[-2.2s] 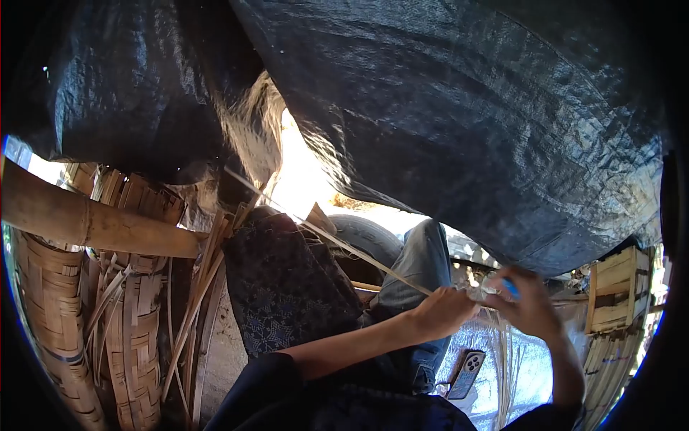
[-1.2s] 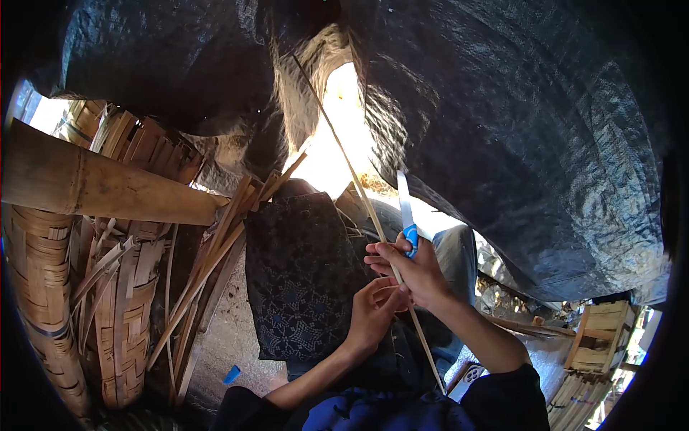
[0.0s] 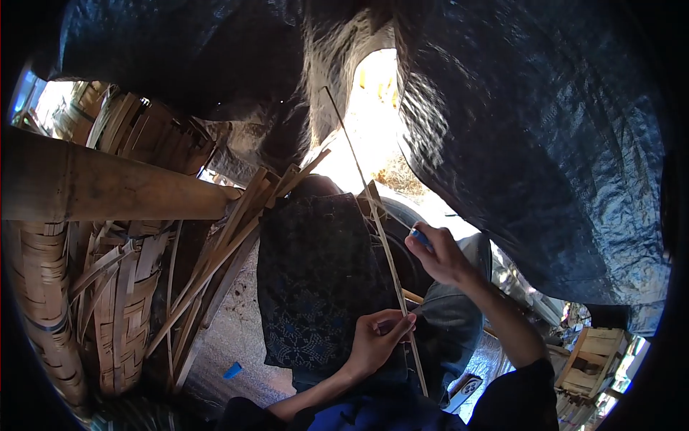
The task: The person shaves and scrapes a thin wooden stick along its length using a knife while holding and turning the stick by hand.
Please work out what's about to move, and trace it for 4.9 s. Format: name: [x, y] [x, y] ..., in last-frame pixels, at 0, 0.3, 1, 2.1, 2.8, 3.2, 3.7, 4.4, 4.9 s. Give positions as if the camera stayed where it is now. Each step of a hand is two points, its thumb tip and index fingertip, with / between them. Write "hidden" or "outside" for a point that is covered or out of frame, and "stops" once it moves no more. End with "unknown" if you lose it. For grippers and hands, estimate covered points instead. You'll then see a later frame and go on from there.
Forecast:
thin bamboo stick: [389, 256] [395, 259] [396, 254] [399, 258] [386, 265] [375, 264] [403, 252] [404, 241] [403, 240]
knife with blue handle: [411, 231] [411, 235] [415, 255] [419, 268] [424, 271] [582, 302] [530, 307] [450, 294] [427, 243]
left hand: [412, 317]/[415, 318] [416, 316]/[417, 317] [419, 307]/[417, 305] [412, 303]/[413, 298] [397, 294]/[399, 292] [383, 278]/[387, 277] [411, 280]/[413, 276] [416, 261]/[420, 258] [418, 278]/[421, 273]
right hand: [405, 240]/[419, 244] [393, 259]/[394, 265] [406, 275]/[416, 277] [412, 288]/[418, 290] [422, 288]/[427, 293] [580, 307]/[574, 303] [521, 310]/[517, 309] [435, 312]/[434, 309] [415, 261]/[423, 265]

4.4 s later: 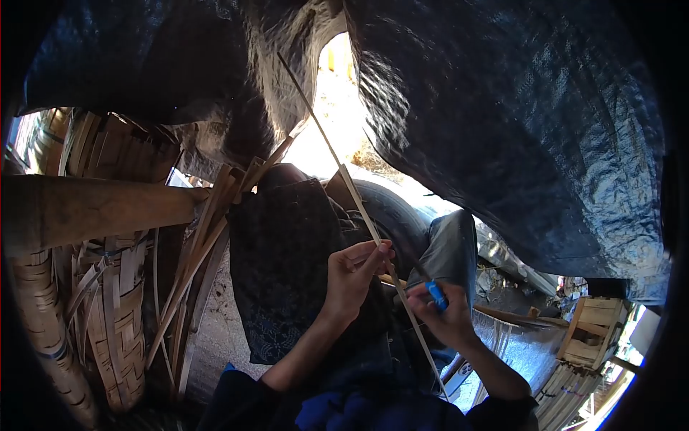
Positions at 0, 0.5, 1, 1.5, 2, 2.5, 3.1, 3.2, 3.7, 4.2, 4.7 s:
thin bamboo stick: [371, 228] [370, 227] [363, 236] [369, 247] [363, 248] [378, 217] [374, 223] [373, 225] [361, 221] [345, 251] [331, 263]
knife with blue handle: [427, 281] [396, 229] [438, 244] [507, 280] [453, 239] [427, 296] [470, 315] [489, 279] [362, 147] [353, 204] [338, 235]
left hand: [385, 249]/[391, 245] [390, 267]/[394, 260] [376, 259]/[381, 256] [381, 267]/[384, 263] [375, 269]/[379, 265] [363, 238]/[371, 232] [375, 236]/[382, 230] [378, 242]/[386, 238] [375, 246]/[379, 242] [346, 254]/[365, 256] [331, 263]/[344, 265]
right hand: [412, 301]/[412, 297] [384, 250]/[394, 252] [442, 267]/[433, 276] [489, 288]/[489, 287] [433, 257]/[434, 257] [415, 316]/[418, 313] [452, 326]/[456, 324] [472, 295]/[471, 295] [348, 167]/[351, 176] [346, 223]/[354, 228] [347, 243]/[364, 234]

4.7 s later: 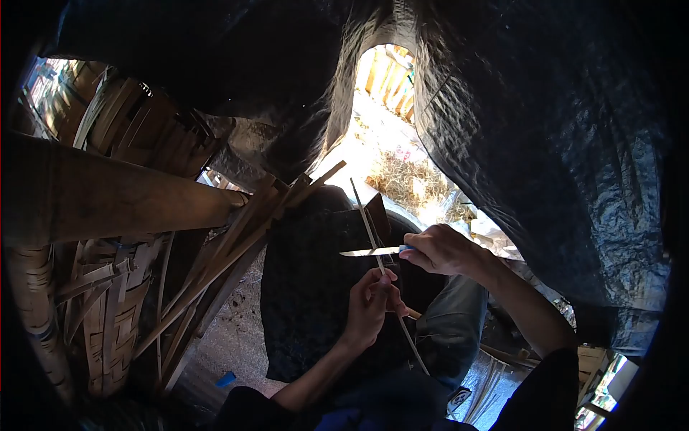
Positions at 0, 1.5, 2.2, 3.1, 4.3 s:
thin bamboo stick: [384, 276] [385, 279] [399, 273] [404, 265] [391, 301]
knife with blue handle: [392, 250] [401, 243] [398, 206] [425, 265] [412, 178]
left hand: [386, 276]/[395, 279] [376, 251]/[391, 252] [401, 264]/[413, 266] [388, 241]/[402, 239] [389, 285]/[395, 285]
right hand: [401, 258]/[415, 250] [412, 256]/[414, 252] [407, 212]/[415, 203] [415, 285]/[412, 298] [416, 187]/[429, 193]

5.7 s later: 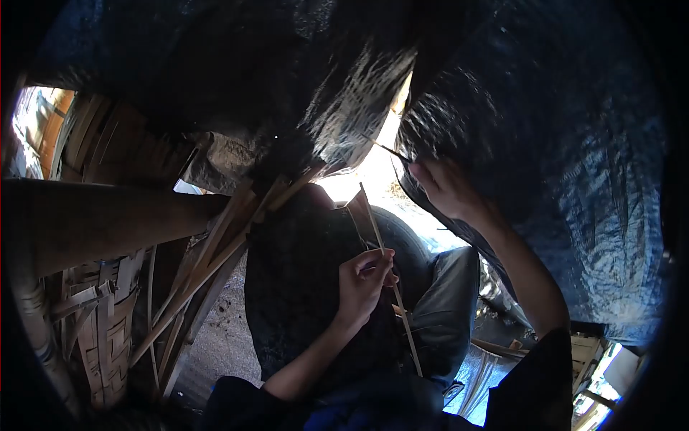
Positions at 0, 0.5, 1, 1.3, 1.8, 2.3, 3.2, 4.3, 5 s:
thin bamboo stick: [393, 279] [393, 286] [394, 314] [404, 318] [441, 303] [420, 304] [422, 291] [412, 263] [417, 267]
knife with blue handle: [406, 159] [420, 225] [428, 271] [440, 276] [479, 243] [451, 234] [453, 206] [485, 319] [453, 334]
left hand: [394, 256]/[396, 254] [387, 251]/[389, 248] [378, 281]/[385, 275] [383, 305]/[386, 304] [354, 298]/[350, 298] [425, 294]/[424, 288] [411, 287]/[407, 284] [412, 251]/[411, 249] [419, 264]/[426, 262]
right hand: [412, 170]/[422, 175] [402, 239]/[419, 245] [395, 302]/[419, 297] [406, 300]/[429, 300] [452, 264]/[466, 265] [419, 256]/[438, 255] [423, 227]/[438, 229] [468, 331]/[472, 334] [437, 352]/[449, 353]

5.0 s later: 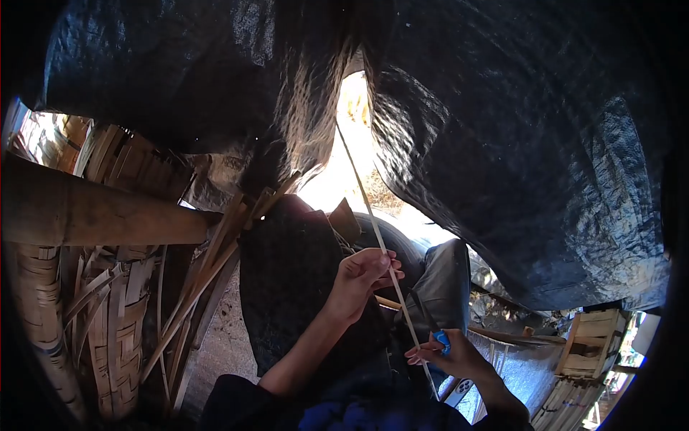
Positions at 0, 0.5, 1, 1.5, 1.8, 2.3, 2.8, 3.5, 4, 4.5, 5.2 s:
thin bamboo stick: [388, 262] [372, 272] [362, 268] [353, 274] [373, 272] [373, 274] [364, 284] [338, 309] [347, 312] [349, 294] [348, 300]
knife with blue handle: [436, 331] [386, 255] [376, 245] [366, 246] [367, 203] [367, 228] [347, 236] [343, 274] [338, 246] [361, 247] [349, 266]
left hand: [383, 257]/[394, 256] [364, 256]/[370, 246] [362, 262]/[370, 264] [355, 266]/[364, 267] [376, 278]/[386, 282] [368, 261]/[377, 261] [363, 269]/[369, 271] [329, 292]/[341, 295] [344, 297]/[356, 304] [345, 272]/[355, 279] [341, 279]/[347, 280]
right hand: [419, 350]/[434, 351] [398, 259]/[402, 253] [385, 253]/[395, 244] [369, 254]/[387, 242] [370, 209]/[381, 208] [359, 242]/[361, 262] [343, 245]/[350, 256] [346, 280]/[354, 266] [332, 250]/[356, 247] [350, 248]/[366, 259] [347, 271]/[377, 264]

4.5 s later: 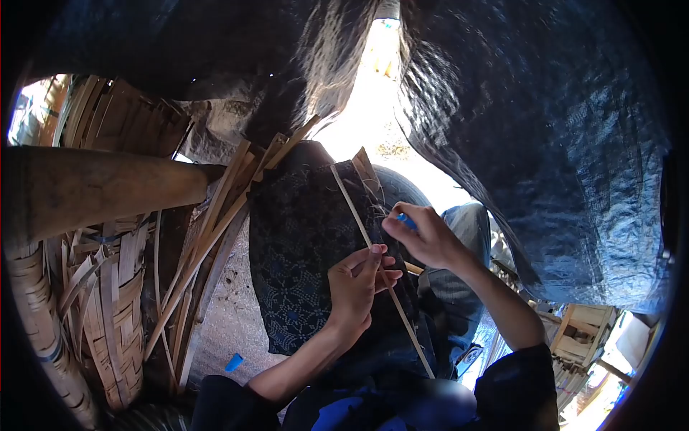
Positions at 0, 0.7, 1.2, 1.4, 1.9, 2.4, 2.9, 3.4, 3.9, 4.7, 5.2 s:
knife with blue handle: [397, 217] [377, 235] [373, 230] [372, 221] [367, 180] [372, 215] [383, 193] [380, 232] [370, 229] [369, 154] [378, 220]
left hand: [379, 246]/[386, 252] [371, 252]/[374, 252] [370, 251]/[374, 251] [371, 252]/[376, 252] [371, 252]/[376, 251] [371, 254]/[377, 253] [376, 253]/[379, 252] [366, 256]/[376, 259] [360, 251]/[369, 257] [376, 237]/[382, 244] [375, 239]/[384, 240]
right hand: [387, 218]/[399, 230] [376, 241]/[407, 234] [370, 239]/[399, 230] [367, 230]/[393, 223] [378, 176]/[394, 188] [371, 220]/[396, 217] [363, 223]/[386, 218] [388, 238]/[406, 244] [373, 233]/[400, 226] [366, 153]/[378, 166] [383, 222]/[404, 222]

